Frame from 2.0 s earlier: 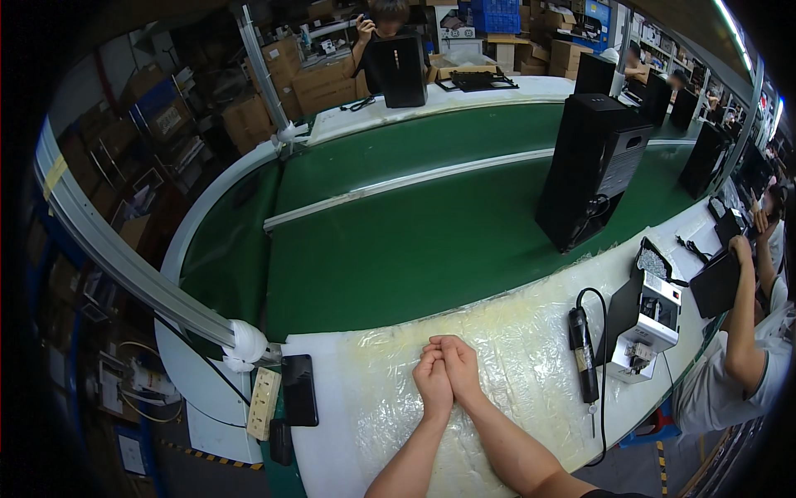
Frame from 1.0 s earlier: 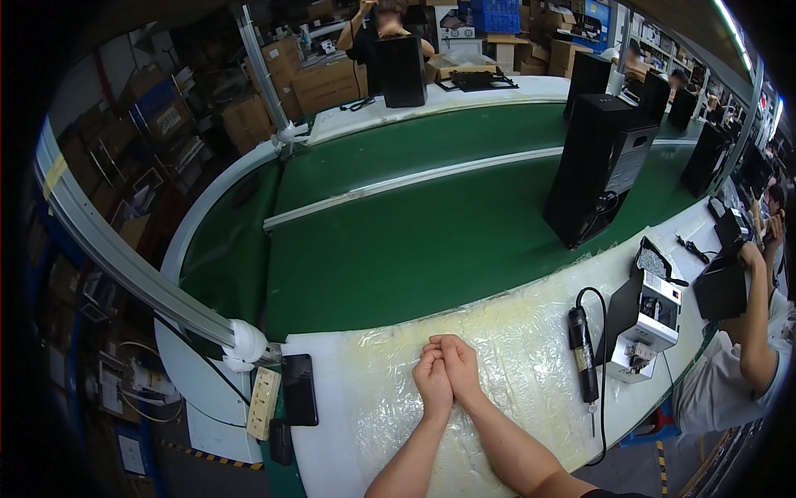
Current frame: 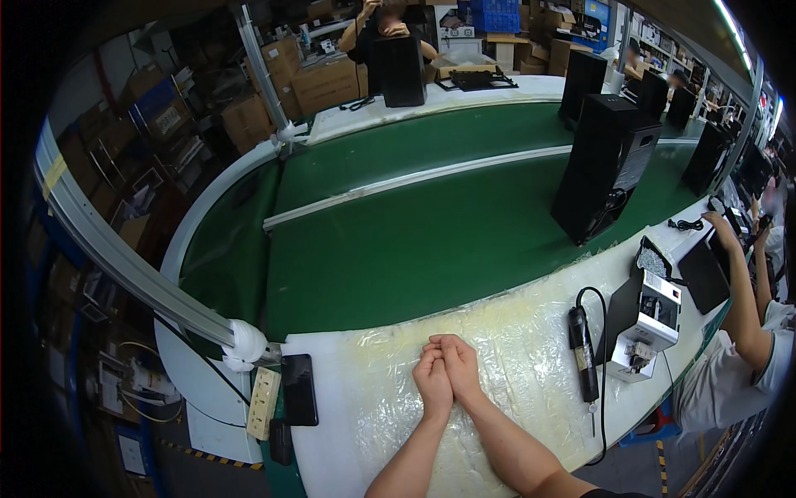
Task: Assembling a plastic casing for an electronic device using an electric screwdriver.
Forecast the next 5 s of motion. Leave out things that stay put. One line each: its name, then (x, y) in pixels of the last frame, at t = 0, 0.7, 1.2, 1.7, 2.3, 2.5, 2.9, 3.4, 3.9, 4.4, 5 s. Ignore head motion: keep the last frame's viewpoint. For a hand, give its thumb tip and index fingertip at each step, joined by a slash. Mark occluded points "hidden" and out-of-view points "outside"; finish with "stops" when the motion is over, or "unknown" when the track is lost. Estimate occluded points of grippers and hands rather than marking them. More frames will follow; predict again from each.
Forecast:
black plastic casing with vents and power cord: (402, 72) (402, 72) (402, 72) (402, 72) (402, 72) (402, 72) (402, 72) (479, 150) (527, 174) (513, 242) (410, 445)
left hand: (439, 357)/(449, 357) (437, 356)/(449, 358) (438, 356)/(449, 359) (437, 356)/(449, 358) (435, 354)/(445, 357) (432, 354)/(443, 355) (463, 247)/(469, 245) (445, 121)/(425, 95) (504, 118)/(487, 110) (438, 154)/(415, 200) (239, 404)/(264, 438)

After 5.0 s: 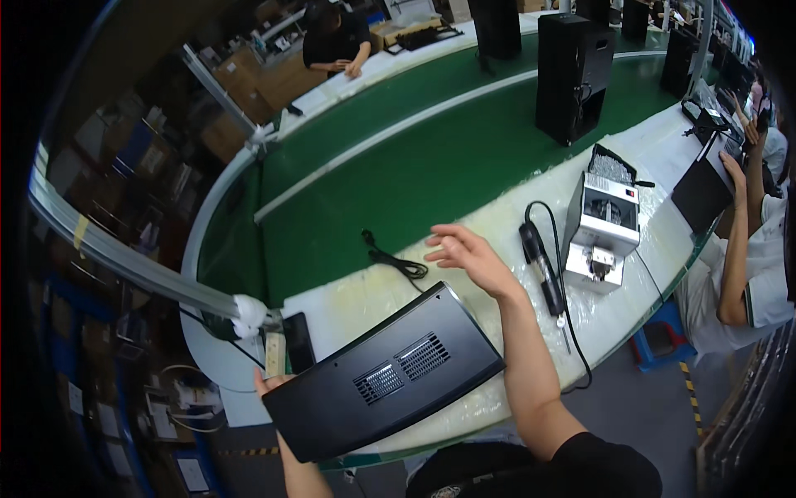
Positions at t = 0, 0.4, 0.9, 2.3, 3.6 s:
black plastic casing with vents and power cord: (383, 373) (400, 380) stops
black corded electric screwdriver: (542, 269) (534, 261) (524, 277) (518, 209) (664, 232)
left hand: (248, 366)/(271, 391) (261, 328)/(289, 350) (464, 322)/(446, 285) (469, 315)/(448, 293) (462, 309)/(447, 285)
right hand: (449, 241)/(436, 235) (523, 263)/(531, 246) (519, 283)/(534, 269) (493, 181)/(529, 83) (653, 212)/(679, 204)

